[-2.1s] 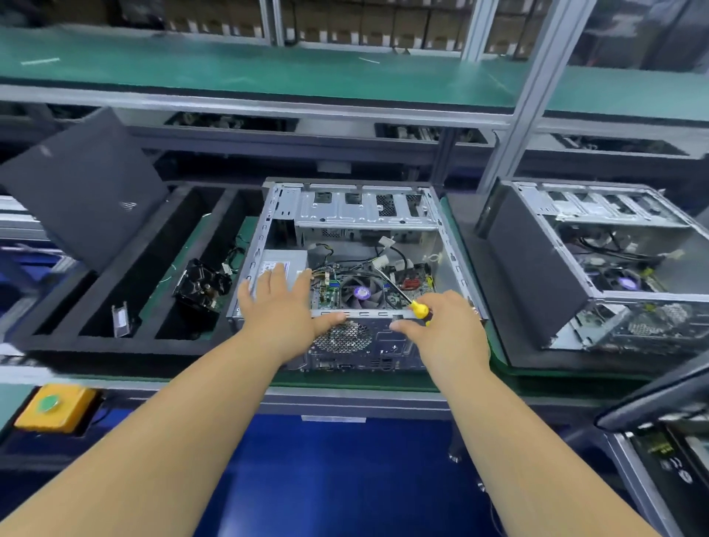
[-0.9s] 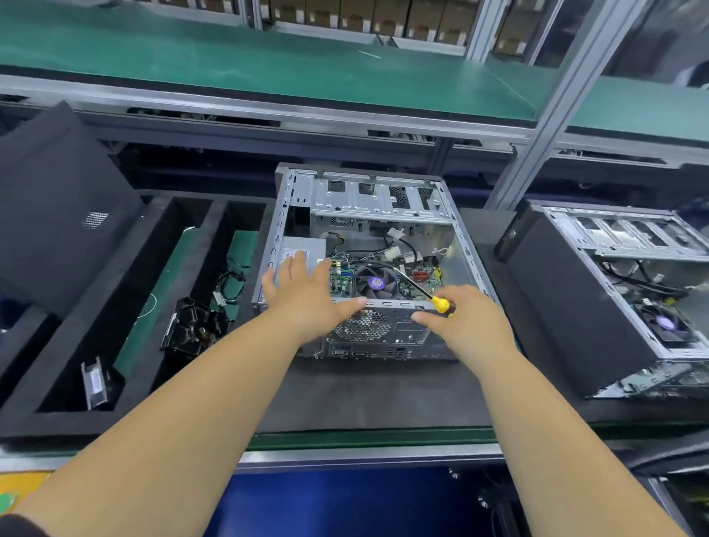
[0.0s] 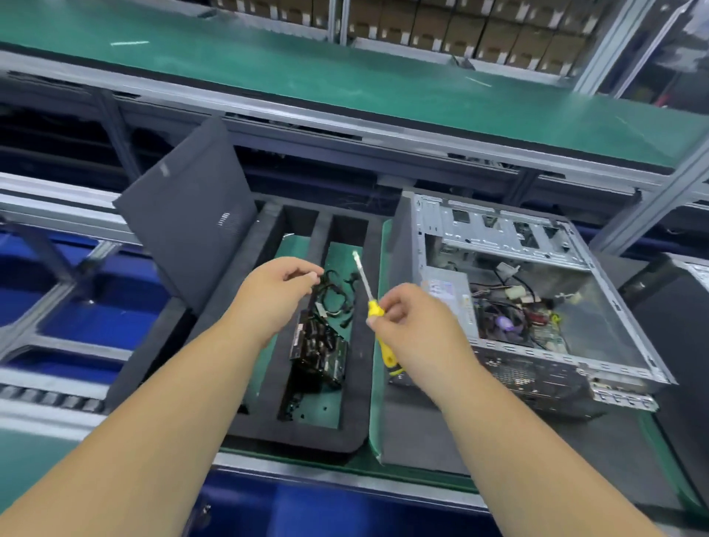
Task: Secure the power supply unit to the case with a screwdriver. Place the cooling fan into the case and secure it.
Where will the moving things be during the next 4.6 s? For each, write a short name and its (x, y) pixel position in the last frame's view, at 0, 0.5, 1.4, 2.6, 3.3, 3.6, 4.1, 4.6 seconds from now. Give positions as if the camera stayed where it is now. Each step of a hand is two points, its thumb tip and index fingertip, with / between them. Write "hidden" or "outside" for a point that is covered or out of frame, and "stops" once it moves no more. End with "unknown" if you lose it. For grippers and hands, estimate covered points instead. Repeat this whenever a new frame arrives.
yellow-handled screwdriver: (376, 311) (353, 367) (357, 405) (376, 377) hidden hidden hidden hidden
black square cooling fan: (232, 384) (232, 384) (242, 394) (389, 247) (555, 271) (576, 281) (576, 301) (593, 291)
left hand: (310, 275)/(324, 272) (237, 324)/(242, 324) (234, 359)/(225, 351) (349, 239)/(341, 233) (519, 287)/(511, 260) (546, 297)/(545, 271) (554, 319)/(591, 261) (579, 296)/(599, 278)
right hand: (370, 314)/(379, 310) (366, 361)/(369, 339) (355, 362)/(364, 345) (416, 265)/(433, 226) (590, 259)/(585, 257) (603, 265)/(597, 262) (583, 281)/(583, 290) (602, 269)/(600, 288)

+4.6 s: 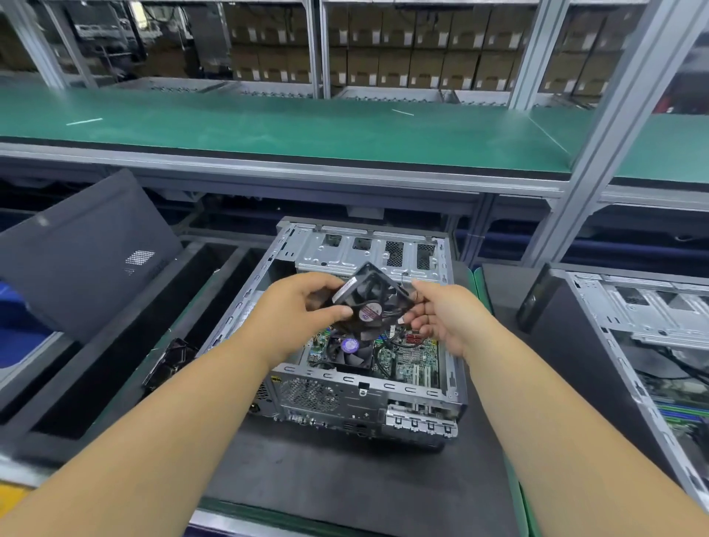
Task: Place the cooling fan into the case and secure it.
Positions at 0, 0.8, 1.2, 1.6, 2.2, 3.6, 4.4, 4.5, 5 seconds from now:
black square cooling fan: (370, 306) (352, 302) (354, 317) (349, 355) (350, 368) (336, 383) (348, 369) (343, 366) (340, 352)
left hand: (349, 311)/(353, 291) (324, 304)/(329, 297) (329, 308)/(335, 295) (341, 335)/(346, 342) (339, 359)/(316, 366) (346, 362)/(330, 369) (346, 356)/(335, 361) (346, 347)/(337, 354) (342, 330)/(352, 320)
right hand: (410, 282)/(408, 302) (407, 268)/(397, 264) (382, 300)/(378, 288) (359, 359)/(357, 345) (388, 363)/(376, 363) (371, 369)/(393, 388) (390, 338)/(377, 345) (387, 333)/(372, 339) (370, 317)/(353, 318)

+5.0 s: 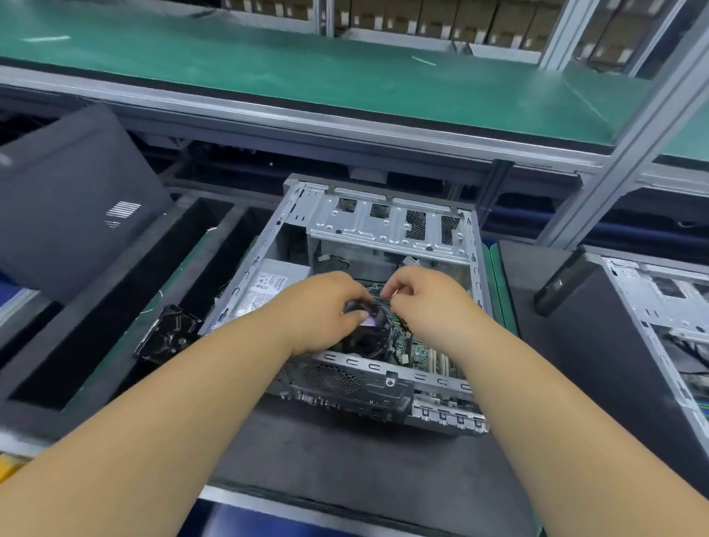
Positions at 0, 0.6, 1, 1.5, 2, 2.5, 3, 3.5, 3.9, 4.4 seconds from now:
yellow-handled screwdriver: hidden (204, 373) (204, 373) (199, 394) (203, 359) (182, 332) (164, 342) (168, 355) (159, 346) (111, 314)
black circuit board assembly: (168, 334) (168, 334) (168, 334) (157, 338) (182, 340) (195, 314) stops
left hand: (367, 311)/(375, 300) (143, 285)/(150, 269) (50, 293)/(60, 280) (118, 362)/(147, 295) (152, 363)/(183, 289) (172, 334)/(197, 269) (151, 301)/(159, 273) (118, 322)/(131, 303) (116, 320)/(129, 308) (132, 315)/(144, 314)
right hand: (400, 298)/(381, 299) (206, 275)/(190, 266) (138, 298)/(140, 288) (210, 371)/(222, 348) (204, 360)/(221, 334) (182, 335)/(193, 327) (171, 342)/(175, 341) (176, 356)/(179, 350) (167, 345)/(174, 342) (122, 312)/(124, 311)

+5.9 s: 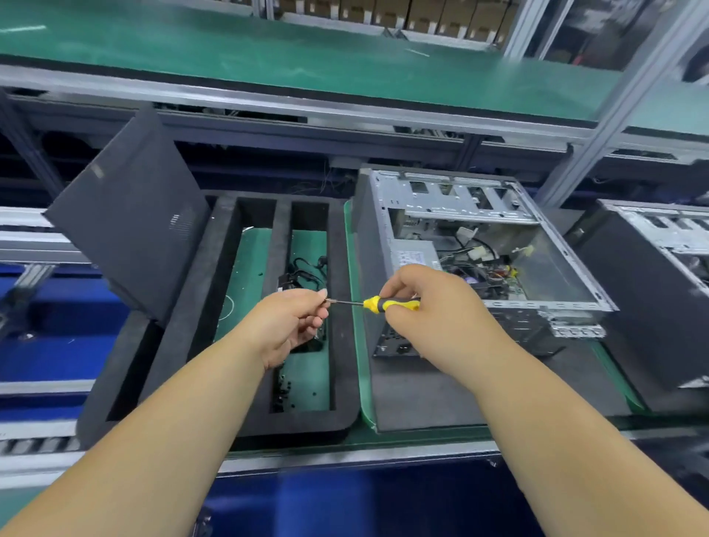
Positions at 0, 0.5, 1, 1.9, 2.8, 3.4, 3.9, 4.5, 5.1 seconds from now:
yellow-handled screwdriver: (374, 304) (579, 329) (624, 375) (576, 375) (580, 383) (571, 377) stops
left hand: (327, 291)/(329, 302) (485, 282)/(491, 302) (546, 299)/(546, 330) (490, 296)/(497, 281) (491, 296)/(497, 300) (479, 296)/(487, 303) (490, 296)/(489, 298) (485, 298)/(484, 301) (494, 299)/(489, 299)
right hand: (390, 306)/(383, 303) (582, 334)/(591, 339) (644, 375)/(627, 397) (587, 375)/(579, 395) (591, 382)/(585, 407) (583, 377)/(570, 396) (582, 372)/(569, 389) stops

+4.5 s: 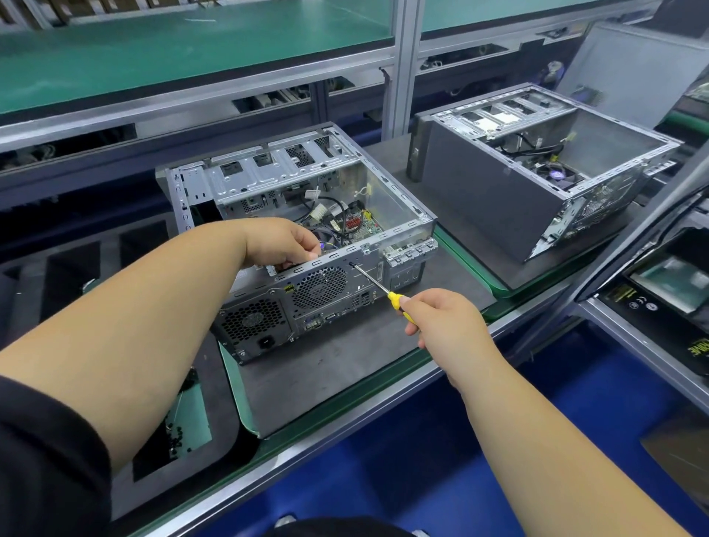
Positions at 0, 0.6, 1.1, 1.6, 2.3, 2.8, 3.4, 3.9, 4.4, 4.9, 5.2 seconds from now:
yellow-handled screwdriver: (395, 300) (397, 300) (388, 299) (384, 299) (392, 296) (403, 277) (408, 270) (408, 271) (397, 259) (383, 250) (394, 257)
left hand: (310, 260)/(305, 265) (317, 257)/(304, 261) (316, 256)/(303, 262) (314, 257)/(306, 264) (310, 249)/(313, 252) (329, 242)/(349, 245) (354, 237)/(358, 233) (354, 230)/(355, 236) (338, 197)/(352, 217) (320, 230)/(321, 235) (331, 239)/(321, 251)
right hand: (404, 294)/(400, 311) (405, 295)/(402, 316) (396, 294)/(396, 320) (393, 293)/(388, 317) (400, 291)/(395, 312) (412, 273)/(408, 297) (417, 263)/(413, 285) (415, 268)/(421, 287) (410, 251)/(410, 290) (395, 243)/(388, 271) (404, 248)/(399, 279)

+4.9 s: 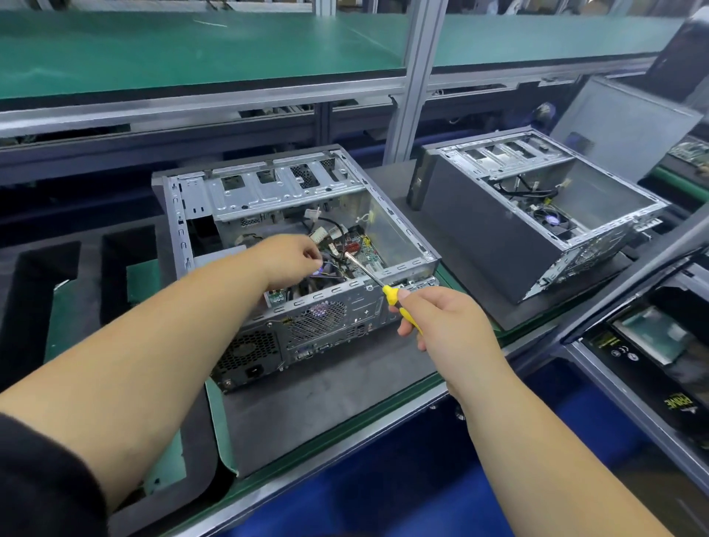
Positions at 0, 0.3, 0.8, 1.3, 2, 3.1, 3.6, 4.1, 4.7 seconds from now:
yellow-handled screwdriver: (391, 295) (401, 301) (404, 321) (404, 330) (393, 341) (388, 340) (396, 339) (401, 318) (407, 309)
left hand: (322, 259)/(322, 263) (332, 268)/(320, 279) (319, 285)/(315, 292) (329, 285)/(311, 291) (331, 283)/(313, 292) (330, 283)/(312, 290) (323, 273)/(317, 277) (354, 263)/(368, 275) (353, 275)/(362, 281)
right hand: (405, 291)/(393, 315) (412, 295)/(403, 323) (415, 317)/(410, 351) (416, 324)/(407, 356) (404, 334)/(394, 363) (401, 334)/(381, 358) (408, 331)/(388, 352) (416, 314)/(400, 341) (411, 310)/(415, 315)

